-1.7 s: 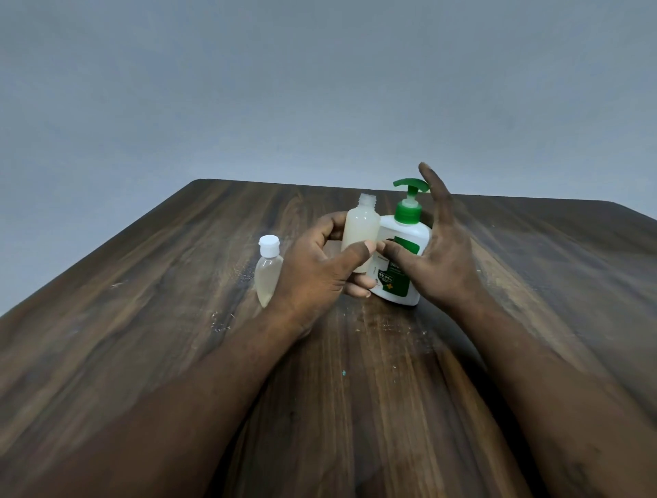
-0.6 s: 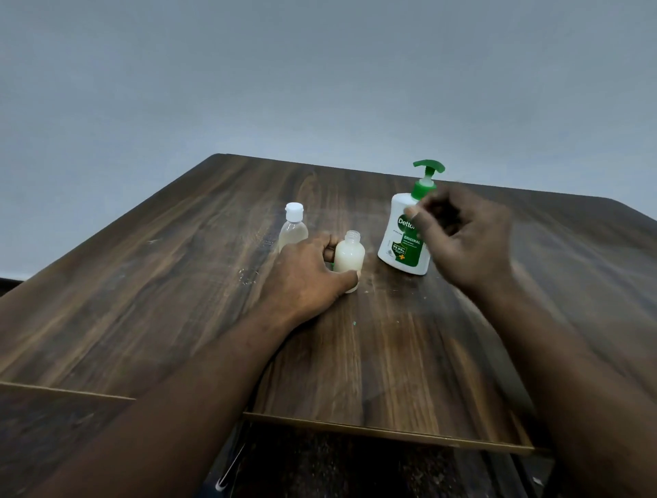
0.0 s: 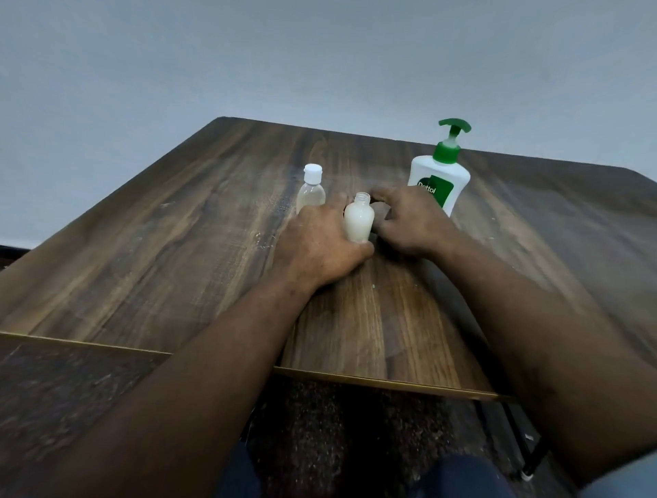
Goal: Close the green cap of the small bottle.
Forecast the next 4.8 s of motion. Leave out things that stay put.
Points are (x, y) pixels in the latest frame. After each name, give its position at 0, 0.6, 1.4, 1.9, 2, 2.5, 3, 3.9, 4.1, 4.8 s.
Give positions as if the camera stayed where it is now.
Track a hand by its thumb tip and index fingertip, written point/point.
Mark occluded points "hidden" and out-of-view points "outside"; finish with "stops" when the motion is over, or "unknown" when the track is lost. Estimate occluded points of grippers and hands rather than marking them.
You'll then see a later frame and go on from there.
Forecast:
green screw cap: hidden (389, 208) (372, 189) stops
left hand: (370, 239)/(351, 207) (368, 237)/(348, 207) (373, 232)/(356, 198) (374, 230)/(358, 194) (374, 231)/(356, 194) (374, 231)/(356, 198) (375, 231)/(356, 199) (376, 232)/(357, 202) (376, 232)/(358, 200) (376, 233)/(356, 211)
right hand: (367, 211)/(359, 197) (391, 215)/(378, 206) (374, 196)/(377, 179) (368, 197)/(376, 183) (371, 197)/(376, 183) (373, 200)/(376, 187) (365, 201)/(377, 188) (372, 201)/(376, 192) (365, 200)/(377, 190) (372, 201)/(378, 191)

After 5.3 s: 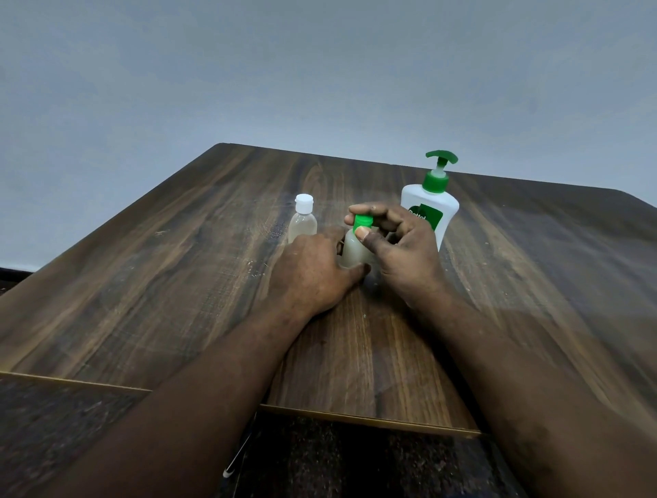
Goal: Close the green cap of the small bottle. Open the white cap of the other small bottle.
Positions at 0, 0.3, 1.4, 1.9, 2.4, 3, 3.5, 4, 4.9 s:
small round bottle of creamy liquid: (354, 251) (353, 249) (267, 250) (253, 237) stops
green screw cap: (362, 222) (363, 220) (265, 222) (251, 209) stops
small clear oval bottle: (302, 227) (302, 227) (302, 227) (302, 227) (305, 226) (363, 239) stops
white cap: (304, 203) (304, 203) (304, 203) (304, 203) (304, 202) (375, 216) stops
left hand: (367, 260)/(353, 231) (365, 259)/(348, 245) (280, 268)/(258, 243) (269, 239)/(236, 226) (326, 225)/(296, 214) (376, 246)/(338, 252) (376, 247)/(344, 255) (378, 252)/(345, 255) (381, 250)/(351, 257)
right hand: (362, 233)/(358, 211) (359, 232)/(362, 209) (343, 243)/(348, 239) (346, 245)/(351, 245) (347, 238)/(352, 236) (356, 216)/(377, 217) (370, 217)/(371, 203) (367, 218)/(373, 209) (376, 220)/(375, 198)

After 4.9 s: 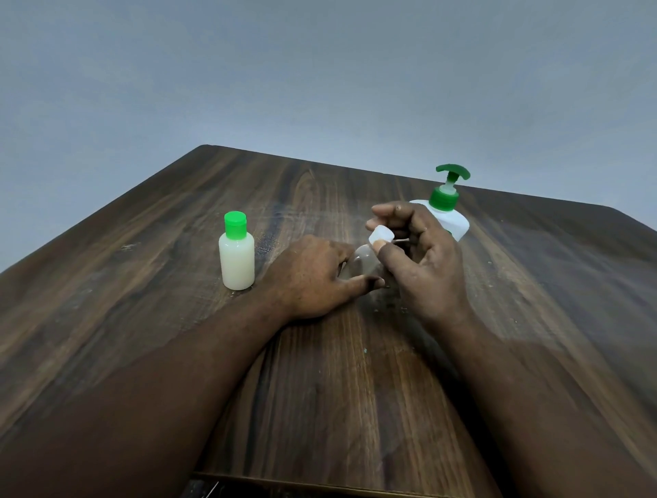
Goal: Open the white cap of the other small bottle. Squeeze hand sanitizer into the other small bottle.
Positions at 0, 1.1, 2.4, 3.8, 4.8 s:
small clear oval bottle: (364, 263) (356, 251) (334, 223) (404, 200) (397, 196)
white cap: (381, 236) (397, 221) hidden hidden hidden
white Dettol bottle with green pump: (442, 220) (442, 220) (442, 220) (424, 242) (419, 238)
left hand: (385, 274)/(349, 279) (376, 260)/(338, 271) (351, 220)/(329, 210) (413, 207)/(409, 192) (388, 202)/(384, 200)
right hand: (380, 240)/(379, 215) (389, 222)/(396, 212) (347, 253)/(352, 250) (460, 172)/(436, 164) (395, 229)/(444, 148)

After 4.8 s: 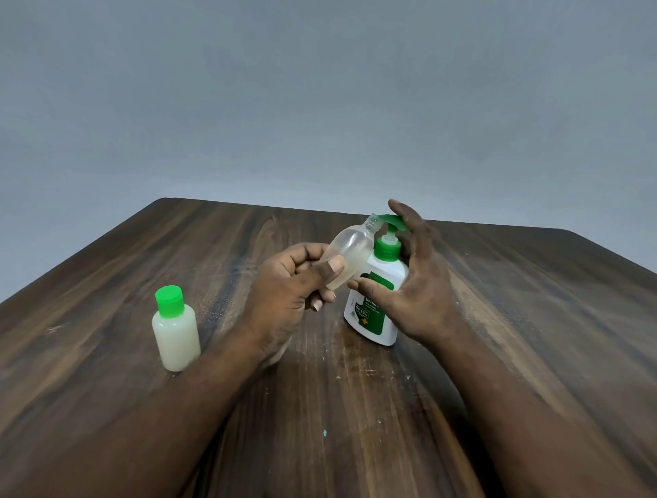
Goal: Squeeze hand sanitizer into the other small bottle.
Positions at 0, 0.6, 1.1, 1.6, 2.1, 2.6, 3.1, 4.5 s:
left hand: (336, 262)/(337, 256) (340, 259)/(346, 266) (338, 261)/(347, 271) (338, 261)/(344, 265) (339, 261)/(340, 267) stops
right hand: (350, 286)/(390, 202) (360, 276)/(392, 213) (350, 277)/(390, 210) (354, 275)/(391, 213) (354, 274)/(391, 216) (353, 275)/(392, 213) (354, 273)/(388, 216) (348, 266)/(389, 210)

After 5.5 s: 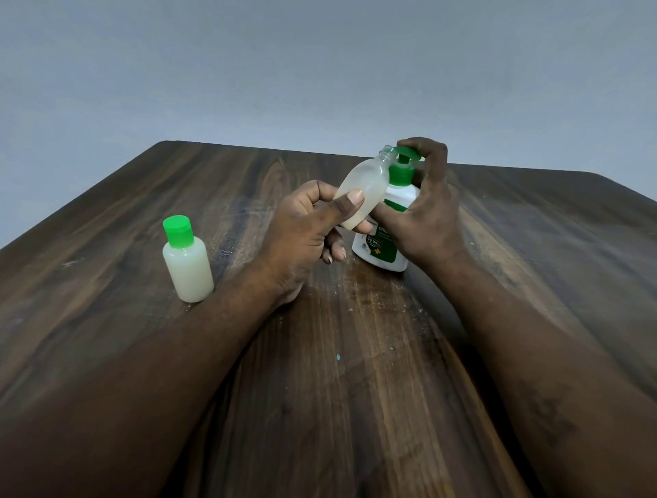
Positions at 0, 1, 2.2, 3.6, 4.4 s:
small clear oval bottle: (362, 190) (364, 186) (351, 176) (358, 181) (359, 177)
left hand: (354, 193)/(348, 205) (356, 192)/(351, 204) (331, 170)/(341, 190) (341, 176)/(349, 194) (341, 168)/(351, 188)
right hand: (367, 193)/(407, 149) (365, 197)/(409, 133) (362, 202)/(401, 134) (359, 198)/(398, 139) (358, 200)/(403, 133)

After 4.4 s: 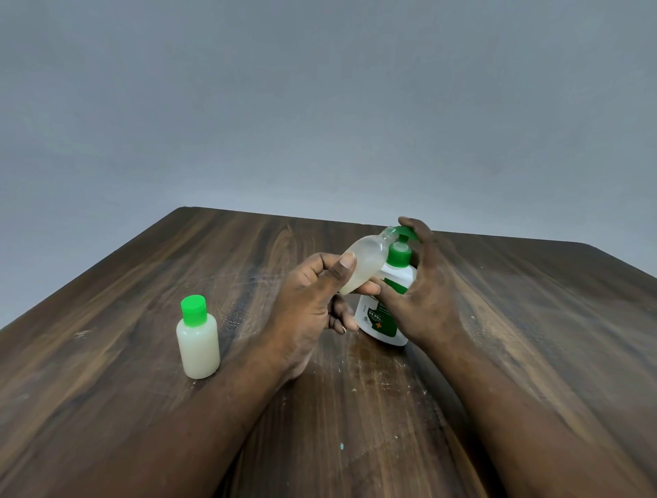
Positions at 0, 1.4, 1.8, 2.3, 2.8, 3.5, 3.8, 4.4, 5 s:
left hand: (347, 256)/(355, 269) (351, 258)/(357, 271) (353, 262)/(356, 272) stops

